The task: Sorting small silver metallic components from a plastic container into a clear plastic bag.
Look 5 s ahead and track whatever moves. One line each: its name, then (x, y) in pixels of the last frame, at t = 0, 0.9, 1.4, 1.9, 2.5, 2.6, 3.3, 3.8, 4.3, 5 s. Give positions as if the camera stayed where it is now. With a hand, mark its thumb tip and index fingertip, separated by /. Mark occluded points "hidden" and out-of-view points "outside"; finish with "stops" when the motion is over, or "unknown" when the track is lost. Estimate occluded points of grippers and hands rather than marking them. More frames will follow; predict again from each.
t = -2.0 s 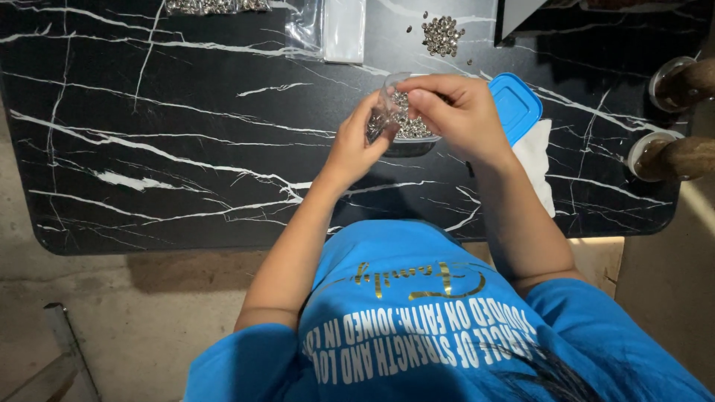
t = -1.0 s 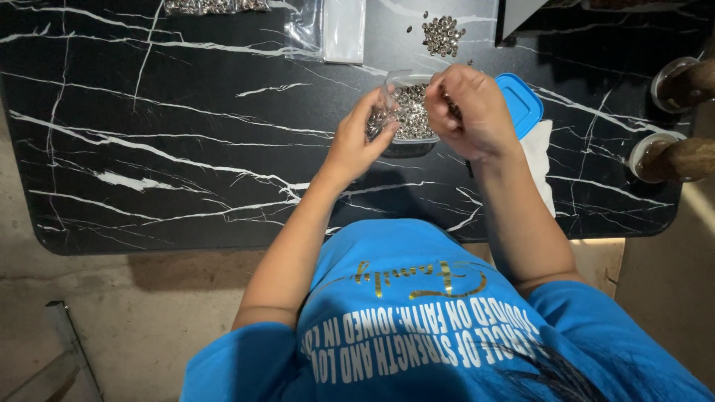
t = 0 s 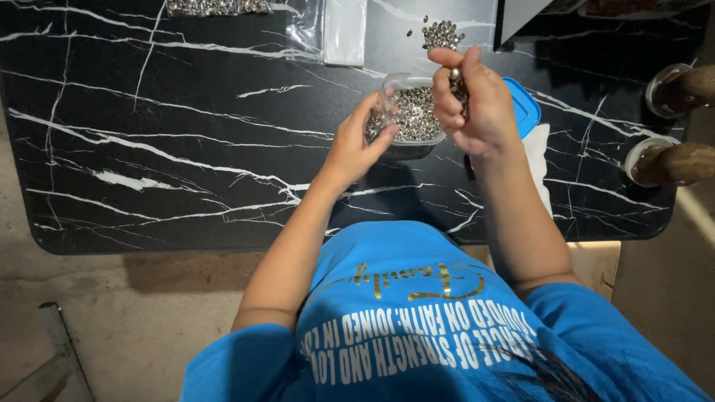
small clear plastic bag of silver components: (382, 113) (381, 114) (383, 110) (385, 110) (350, 118) (348, 123) (347, 115) (344, 108) (346, 106) (394, 72)
handful of small silver components: (458, 87) (456, 112) hidden hidden hidden hidden hidden hidden hidden (465, 64)
clear plastic container of silver components: (413, 113) (413, 113) (413, 113) (413, 113) (413, 113) (413, 113) (413, 113) (413, 113) (442, 100) (441, 106)
left hand: (395, 129)/(389, 91) (390, 132)/(388, 91) (398, 128)/(388, 87) (397, 128)/(386, 88) (367, 118)/(349, 104) (366, 123)/(350, 111) (367, 126)/(345, 90) (364, 120)/(340, 84) (363, 116)/(343, 80) (418, 87)/(404, 38)
right hand: (473, 50)/(437, 53) (446, 82)/(433, 78) (420, 98)/(405, 80) (426, 89)/(418, 88) (335, 215)/(339, 209) (332, 231)/(320, 224) (332, 214)/(334, 205) (359, 129)/(354, 124) (363, 124)/(365, 127) (432, 50)/(429, 32)

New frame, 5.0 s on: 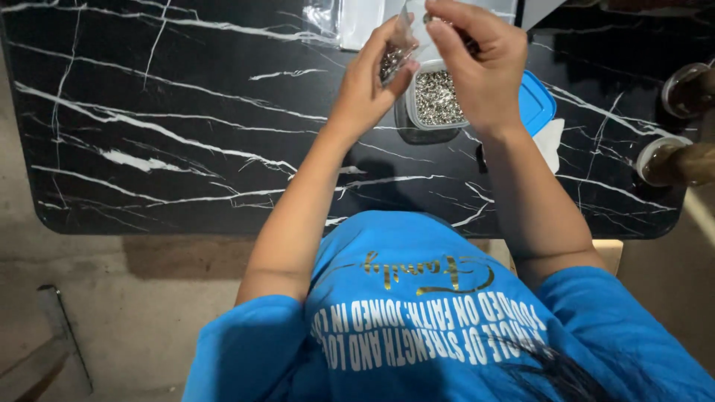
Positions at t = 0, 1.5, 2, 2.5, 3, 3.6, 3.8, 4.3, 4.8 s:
small clear plastic bag of silver components: (395, 51) (404, 48) (409, 47) (405, 43) (401, 43) (405, 45) (407, 46) (413, 41) (389, 34)
handful of small silver components: (467, 40) (482, 25) outside (484, 23) (489, 27) (483, 38) (474, 36) hidden hidden
left hand: (419, 68)/(407, 17) (426, 65)/(418, 16) (430, 58)/(421, 13) (427, 56)/(417, 10) (420, 56)/(413, 12) (423, 58)/(419, 12) (429, 59)/(422, 13) (434, 57)/(428, 9) (394, 35)/(396, 5)
right hand: (434, 25)/(432, 7) outside outside outside outside (477, 7)/outside (470, 0)/outside (444, 18)/outside (488, 46)/(489, 51)

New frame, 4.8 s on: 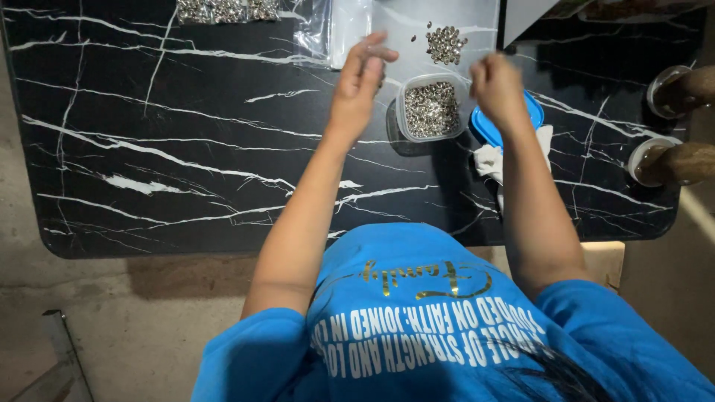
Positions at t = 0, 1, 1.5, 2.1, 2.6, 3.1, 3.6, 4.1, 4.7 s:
small clear plastic bag of silver components: (377, 61) (382, 78) (388, 69) (386, 68) (387, 73) (390, 59) (393, 50) (402, 35) (405, 37)
handful of small silver components: hidden hidden hidden (463, 61) (466, 63) (457, 44) (462, 33) hidden hidden
left hand: (382, 62)/(382, 35) (401, 89)/(398, 63) (409, 83)/(405, 49) (398, 88)/(400, 52) (408, 85)/(401, 52) (414, 73)/(404, 37) (412, 63)/(409, 26) (422, 51)/(420, 9) (425, 61)/(421, 19)
right hand: (474, 67)/(475, 71) (453, 51)/(435, 42) (414, 40)/(399, 25) (461, 30)/(440, 11) (475, 26)/(455, 37) (456, 8)/(451, 5) outside outside outside

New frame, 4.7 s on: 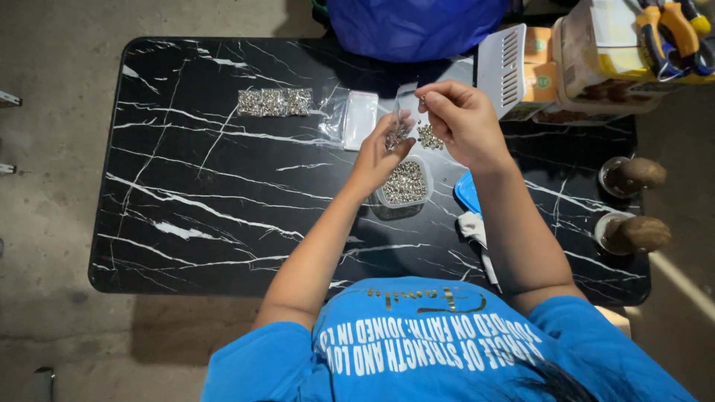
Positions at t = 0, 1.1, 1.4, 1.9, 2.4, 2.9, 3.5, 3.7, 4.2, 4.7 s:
small clear plastic bag of silver components: (399, 125) (390, 147) (395, 144) (395, 148) (395, 148) (393, 149) (397, 149) (397, 151) (407, 156) (405, 157)
handful of small silver components: hidden (433, 125) hidden hidden hidden hidden hidden (436, 145) (487, 135) (486, 135)
left hand: (414, 141)/(410, 113) (404, 155)/(396, 128) (410, 156)/(402, 127) (411, 161)/(404, 132) (411, 161)/(403, 131) (409, 160)/(401, 134) (412, 164)/(405, 134) (414, 163)/(406, 134) (424, 174)/(416, 135) (419, 181)/(419, 132)
right hand: (430, 95)/(421, 93) (422, 105)/(411, 102) (411, 119)/(400, 119) (405, 129)/(398, 127) (406, 128)/(395, 119) (443, 108)/(430, 117) (419, 124)/(404, 121) (430, 124)/(409, 113) (488, 107)/(478, 113) (486, 112)/(476, 114)

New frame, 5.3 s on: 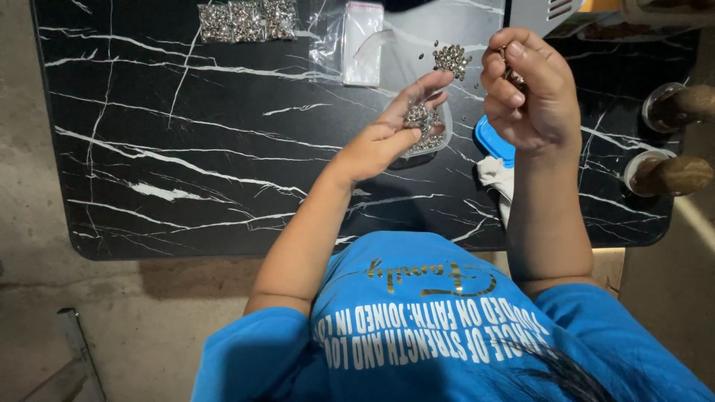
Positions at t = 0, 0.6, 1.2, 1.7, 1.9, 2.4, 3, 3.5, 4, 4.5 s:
small clear plastic bag of silver components: (409, 103) (408, 110) (401, 100) (386, 98) (386, 98) (395, 101) stops
handful of small silver components: (513, 76) (499, 73) (486, 70) (455, 85) (456, 89) hidden hidden hidden hidden (476, 83)
left hand: (418, 136)/(437, 80) (414, 141)/(428, 67) (411, 126)/(406, 64) (396, 123)/(384, 62) (396, 124)/(385, 62) (403, 126)/(394, 68) (407, 124)/(400, 67) stops
right hand: (516, 46)/(502, 46) (496, 61)/(491, 61) (483, 41)/(465, 23) (472, 48)/(441, 56) (460, 66)/(437, 55) (456, 62)/(444, 58) (469, 43)/(452, 52) (453, 54)/(427, 55) (456, 52)/(450, 49) (468, 55)/(447, 34)

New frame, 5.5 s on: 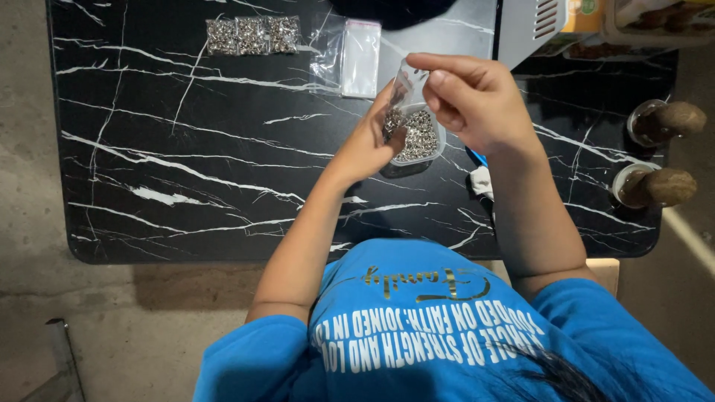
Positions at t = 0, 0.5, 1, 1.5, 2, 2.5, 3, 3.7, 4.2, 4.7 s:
right hand: (437, 77)/(415, 63) (467, 65)/(465, 50) (451, 68)/(443, 58) (449, 60)/(439, 59) (473, 70)/(461, 53) (476, 75)/(472, 68) (455, 76)/(448, 74) (473, 67)/(453, 58) (465, 74)/(450, 65) (448, 78)/(436, 68)

